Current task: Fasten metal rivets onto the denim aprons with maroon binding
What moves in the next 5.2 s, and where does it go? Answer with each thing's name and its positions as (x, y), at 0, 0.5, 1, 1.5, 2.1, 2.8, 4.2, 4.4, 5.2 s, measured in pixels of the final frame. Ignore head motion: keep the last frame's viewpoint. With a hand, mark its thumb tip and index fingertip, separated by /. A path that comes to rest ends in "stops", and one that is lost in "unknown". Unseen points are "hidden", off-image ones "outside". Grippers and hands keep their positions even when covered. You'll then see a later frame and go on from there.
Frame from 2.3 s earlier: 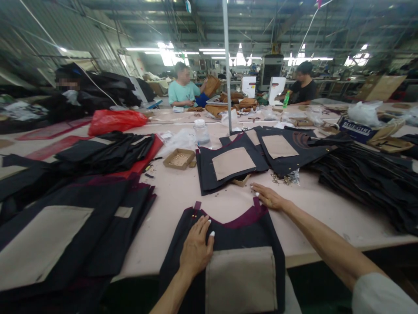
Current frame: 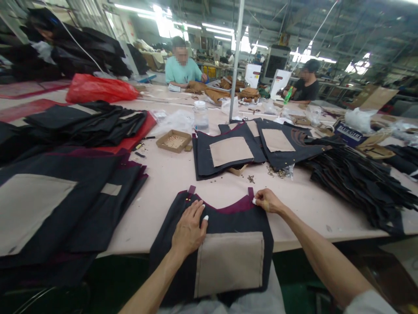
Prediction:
denim apron with maroon binding: (213, 244) (214, 245) (214, 244) (213, 248) (214, 249) (216, 248) (216, 242) (216, 242) (216, 268)
small metal rivet: hidden hidden hidden (254, 182) (255, 185) (253, 203) (252, 204) (253, 204) hidden
left hand: (204, 219)/(206, 206) (204, 219)/(207, 207) (203, 220)/(206, 206) (202, 222)/(205, 208) (204, 223)/(206, 209) (204, 223)/(207, 209) (205, 220)/(208, 206) (205, 221)/(208, 206) (203, 241)/(203, 237)
right hand: (256, 202)/(257, 204) (258, 202)/(258, 199) (257, 202)/(258, 199) (256, 184)/(256, 185) (257, 188)/(258, 190) (258, 206)/(256, 206) (254, 204)/(255, 200) (254, 204)/(255, 198) (264, 240)/(267, 236)

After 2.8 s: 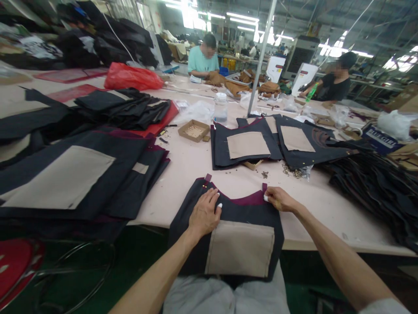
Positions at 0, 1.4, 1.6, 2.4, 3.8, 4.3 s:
denim apron with maroon binding: (227, 230) (228, 225) (228, 226) (229, 246) (244, 285) (222, 239)
left hand: (218, 206)/(222, 194) (219, 204)/(223, 192) (220, 205)/(223, 192) (219, 221)/(219, 218) (202, 265)/(209, 228) (189, 185)/(185, 184)
right hand: (270, 199)/(268, 199) (266, 197)/(268, 193) (267, 197)/(267, 191) (277, 230)/(279, 227) (278, 237)/(264, 222) (269, 216)/(275, 197)

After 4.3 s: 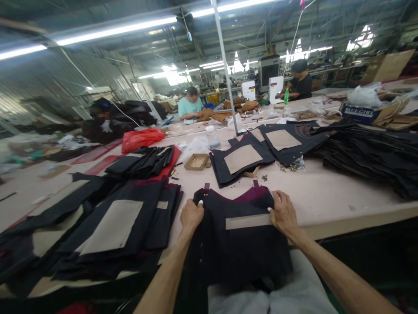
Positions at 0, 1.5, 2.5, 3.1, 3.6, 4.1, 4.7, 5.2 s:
denim apron with maroon binding: (238, 237) (237, 240) (236, 240) (235, 238) (234, 237) (230, 240) stops
small metal rivet: hidden (264, 180) (258, 192) (258, 193) (257, 193) hidden hidden hidden
left hand: (202, 203)/(199, 203) (225, 215)/(221, 203) stops
right hand: (271, 208)/(272, 191) (267, 182)/(268, 182) (261, 193)/(262, 193) (259, 194)/(261, 190) (258, 195)/(259, 190) unknown

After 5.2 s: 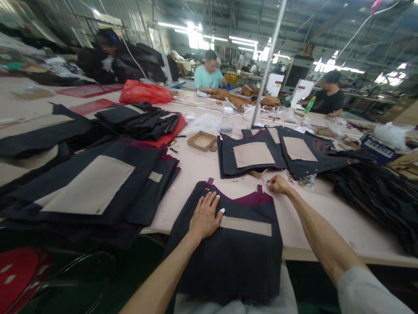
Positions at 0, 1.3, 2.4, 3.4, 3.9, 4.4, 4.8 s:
denim apron with maroon binding: (226, 241) (230, 240) (232, 243) (280, 286) (337, 216) (277, 194) (251, 219)
small metal rivet: (268, 184) (263, 194) hidden hidden hidden hidden hidden
left hand: (221, 210)/(220, 196) (223, 209)/(222, 196) (223, 211)/(221, 198) (247, 192)/(237, 202) (295, 88)/(272, 95) unknown
right hand: (270, 187)/(272, 188) (265, 196)/(265, 195) (275, 216)/(277, 212) (309, 246)/(301, 241) unknown

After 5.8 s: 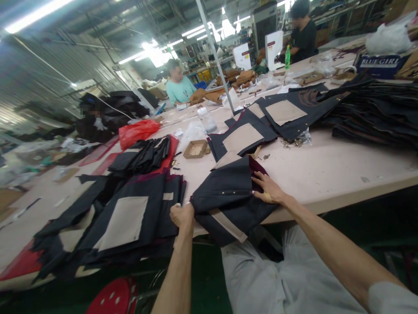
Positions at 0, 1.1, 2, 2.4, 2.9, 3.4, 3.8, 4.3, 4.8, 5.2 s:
small metal rivet: hidden hidden hidden hidden hidden hidden (265, 151) (265, 157) (260, 201) (260, 200)
left hand: (191, 201)/(184, 198) (255, 206)/(256, 200) (255, 205)/(257, 201) (257, 202)/(258, 199) (256, 202)/(260, 202) (252, 205)/(257, 200) (250, 206)/(256, 201) (253, 208)/(258, 204) stops
right hand: (254, 194)/(250, 179) (265, 202)/(258, 196) (266, 202)/(265, 203) (268, 200)/(263, 197) (266, 198)/(262, 195) (271, 156)/(269, 155) (270, 154)/(269, 155) (270, 158)/(271, 159) (264, 202)/(263, 203) (264, 202)/(262, 202)

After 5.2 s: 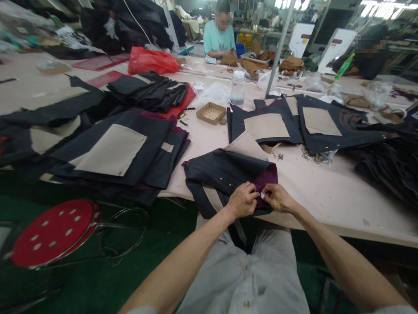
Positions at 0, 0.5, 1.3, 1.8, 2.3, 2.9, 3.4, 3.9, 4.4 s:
right hand: (266, 197)/(264, 197) (267, 194)/(265, 194) (266, 193)/(262, 192) (267, 194)/(263, 194) (269, 190)/(263, 188) (269, 193)/(269, 190) (262, 192)/(260, 193) (263, 192)/(262, 192) (264, 196)/(263, 195)

